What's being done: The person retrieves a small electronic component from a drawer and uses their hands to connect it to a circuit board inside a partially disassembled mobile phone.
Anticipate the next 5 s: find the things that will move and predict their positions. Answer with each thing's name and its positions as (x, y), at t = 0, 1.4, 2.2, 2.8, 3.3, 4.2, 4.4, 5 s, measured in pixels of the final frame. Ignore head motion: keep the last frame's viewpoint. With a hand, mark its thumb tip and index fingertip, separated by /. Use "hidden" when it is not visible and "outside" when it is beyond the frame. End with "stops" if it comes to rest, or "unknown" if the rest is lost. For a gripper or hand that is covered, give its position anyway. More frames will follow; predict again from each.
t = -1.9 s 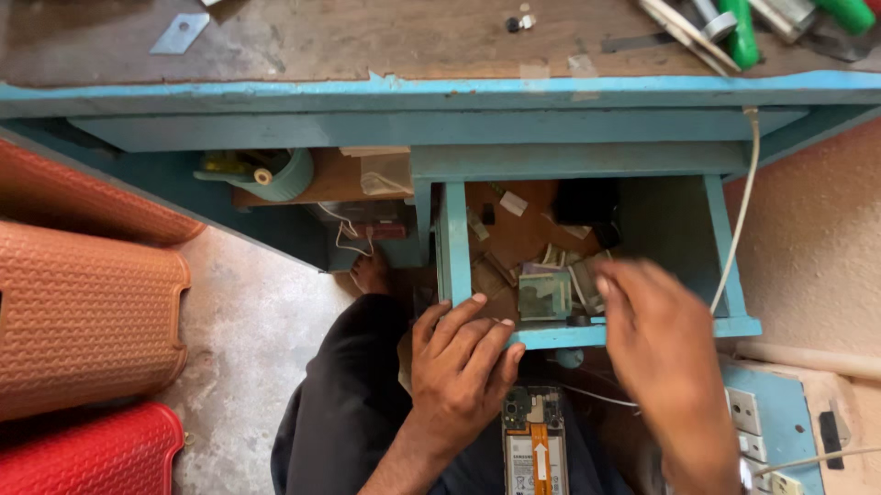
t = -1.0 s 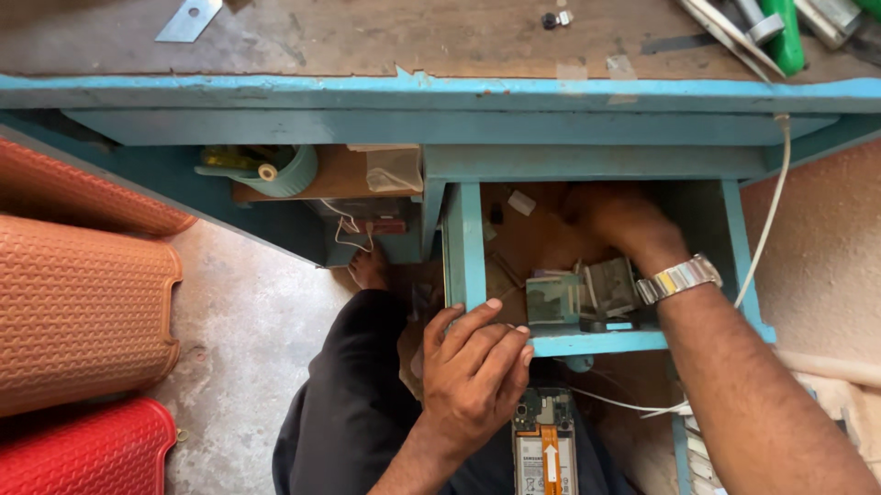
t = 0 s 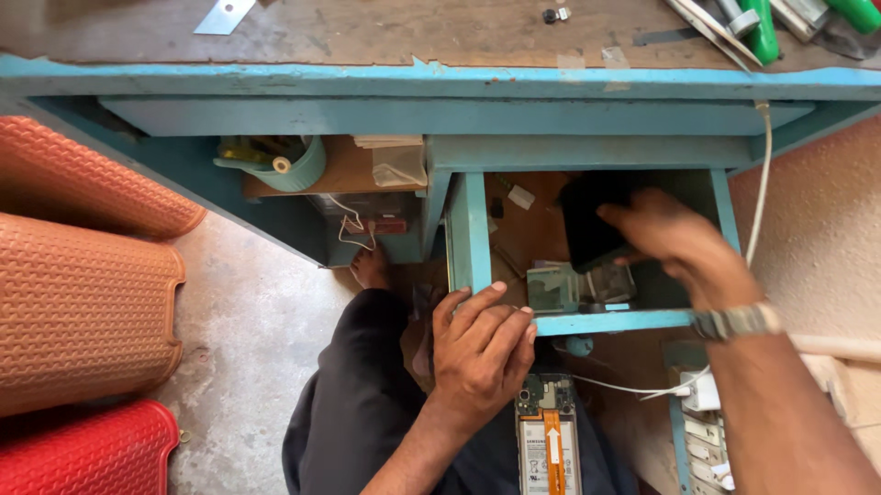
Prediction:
blue wooden drawer: (595, 254) (568, 264) (595, 258) (594, 256) (596, 257) (596, 255) (598, 256) (602, 260)
black smartphone: (600, 220) outside (377, 45) (377, 45) (377, 45) (377, 45) (377, 45) hidden
right hand: (610, 214)/(627, 219) outside (581, 222)/(561, 199) (601, 180)/(602, 172) (604, 224)/(588, 192) (585, 176)/(589, 152) (530, 205)/(533, 182) (530, 207)/(518, 177)

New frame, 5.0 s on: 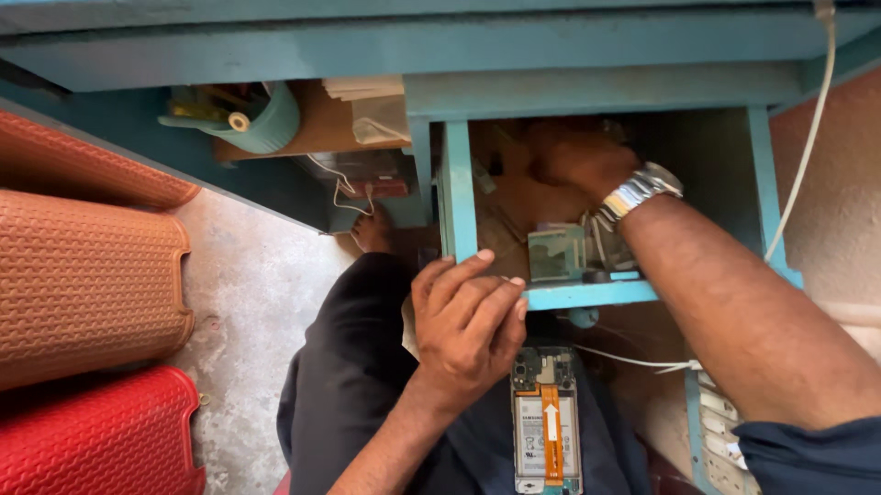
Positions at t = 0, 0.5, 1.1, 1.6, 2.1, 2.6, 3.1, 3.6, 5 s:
blue wooden drawer: (603, 227) (600, 224) (594, 227) (600, 218) (589, 219) (598, 231) (600, 259) (575, 231) (611, 219)
black keypad phone: hidden hidden hidden hidden hidden (559, 138) (602, 167) (618, 221) hidden
left hand: (521, 295)/(518, 283) (520, 294)/(516, 282) (522, 297)/(519, 286) (524, 297)/(521, 285) (526, 294)/(523, 282) (524, 296)/(521, 285) (522, 287)/(518, 277) (520, 272)/(518, 261) (519, 273)/(516, 263)
right hand: (534, 170)/(521, 137) (525, 163)/(528, 129) (500, 121)/(509, 99) (574, 71)/(590, 44) (528, 93)/(538, 57) (554, 128)/(560, 136) (623, 154)/(609, 174) (642, 238)/(607, 235) (715, 184)/(714, 137)

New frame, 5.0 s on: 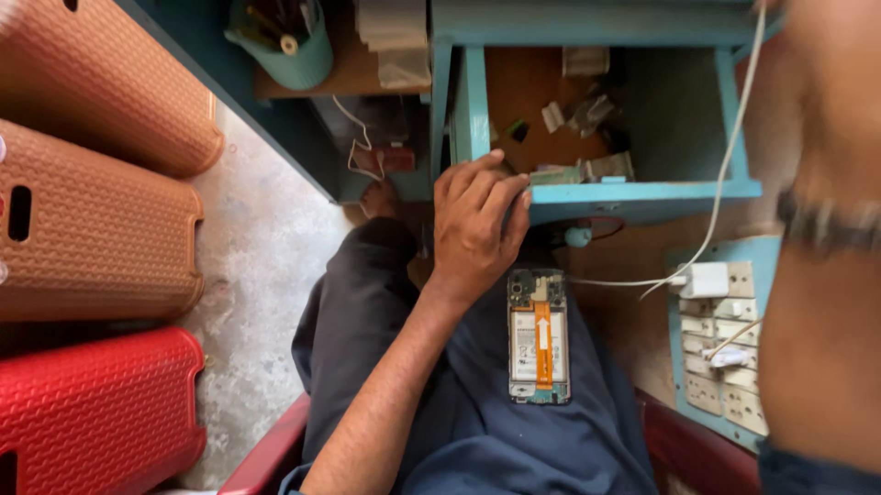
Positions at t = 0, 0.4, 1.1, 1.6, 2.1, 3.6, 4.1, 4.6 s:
blue wooden drawer: (608, 138) (588, 138) (575, 112) (575, 113) (577, 110) (620, 144) (617, 135) (622, 142)
left hand: (525, 192)/(524, 181) (522, 199)/(522, 185) (529, 219)/(526, 204) (520, 212)/(519, 200) (523, 211)/(521, 200) (535, 153)/(530, 138) (536, 138)/(529, 125) (529, 182)/(524, 167)
right hand: (696, 80)/(697, 48) (541, 114)/(545, 92) (546, 36)/(559, 16) (562, 47)/(581, 30) (540, 53)/(561, 25) (735, 134)/(711, 122) (774, 109)/(733, 122) outside

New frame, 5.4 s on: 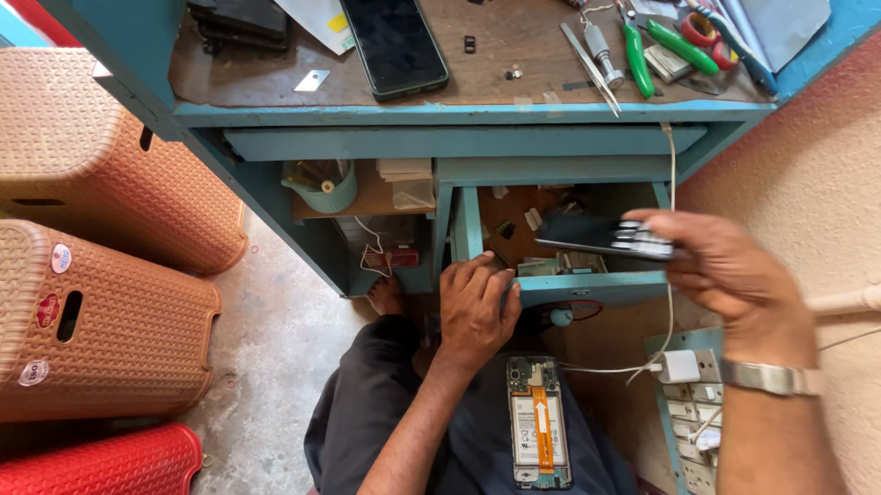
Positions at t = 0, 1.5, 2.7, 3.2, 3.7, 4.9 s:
blue wooden drawer: (564, 258) (564, 233) (558, 209) stops
black keypad phone: (606, 237) (528, 200) hidden hidden hidden hidden
small camera module with flex connector: hidden hidden (510, 347) (512, 350) (534, 361) (541, 423)
left hand: (516, 282)/(511, 272) (513, 258)/(508, 238) (511, 357)/(502, 343) (512, 365)/(505, 354) (533, 370)/(523, 362) (534, 432)/(535, 416)
right hand: (653, 219)/(639, 219) (591, 227)/(575, 237) (595, 308)/(504, 276) (599, 318)/(509, 282) (645, 338)/(533, 292) (553, 416)/(538, 418)

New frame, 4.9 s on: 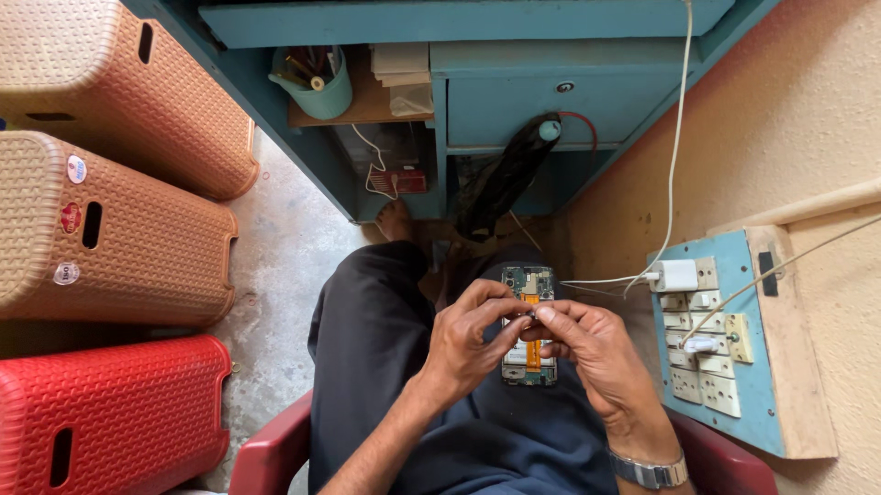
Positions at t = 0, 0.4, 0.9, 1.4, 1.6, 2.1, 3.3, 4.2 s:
disassembled phone with orange flex cable: (529, 337) (528, 329) (531, 329) (530, 331) (529, 331) (529, 335) (529, 335) (532, 317)
small camera module with flex connector: (533, 315) (513, 291) (511, 281) (511, 283) (512, 284) (519, 291) (523, 294) hidden
left hand: (524, 320)/(525, 303) (504, 296)/(501, 283) (502, 286)/(503, 277) (504, 290)/(504, 280) (505, 290)/(505, 280) (513, 294)/(511, 281) (517, 301)/(515, 288) (502, 173)/(501, 155)
right hand: (547, 310)/(532, 314) (542, 300)/(557, 278) (548, 302)/(551, 275) (545, 305)/(546, 271) (544, 307)/(544, 271) (539, 302)/(542, 275) (529, 297)/(535, 278) (536, 272)/(537, 257)

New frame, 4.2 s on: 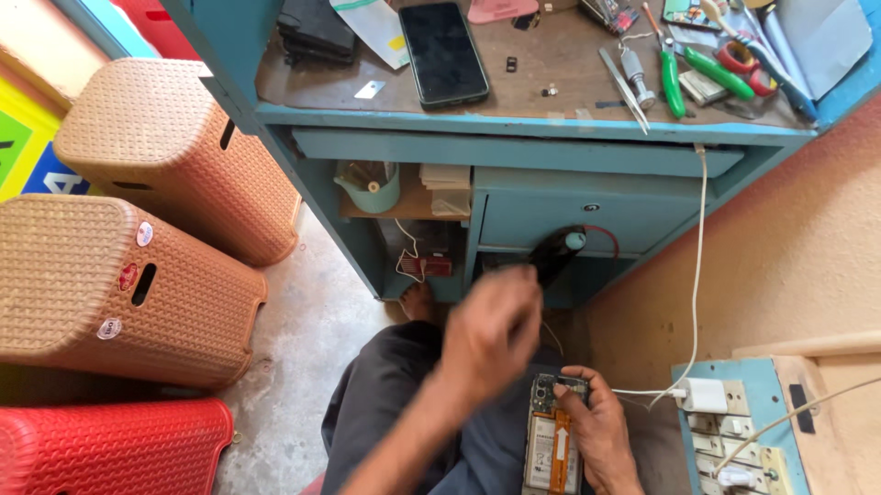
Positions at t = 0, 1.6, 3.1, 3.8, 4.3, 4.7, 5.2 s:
disassembled phone with orange flex cable: (555, 437) (558, 447) (555, 457) stops
small black and silver camera module: (549, 92) hidden (548, 421) (550, 424) (555, 425) stops
left hand: (533, 304)/(533, 290) (509, 196)/(514, 193) (540, 425)/(547, 411) (542, 425)/(547, 410) (539, 438)/(549, 426) (543, 445)/(554, 434) (548, 437)/(549, 430)
right hand: (559, 388)/(561, 372) (560, 402)/(561, 393) (567, 427)/(559, 412) (568, 428)/(561, 414) (571, 427)/(563, 414) (573, 431)/(560, 415) (574, 424)/(567, 406)

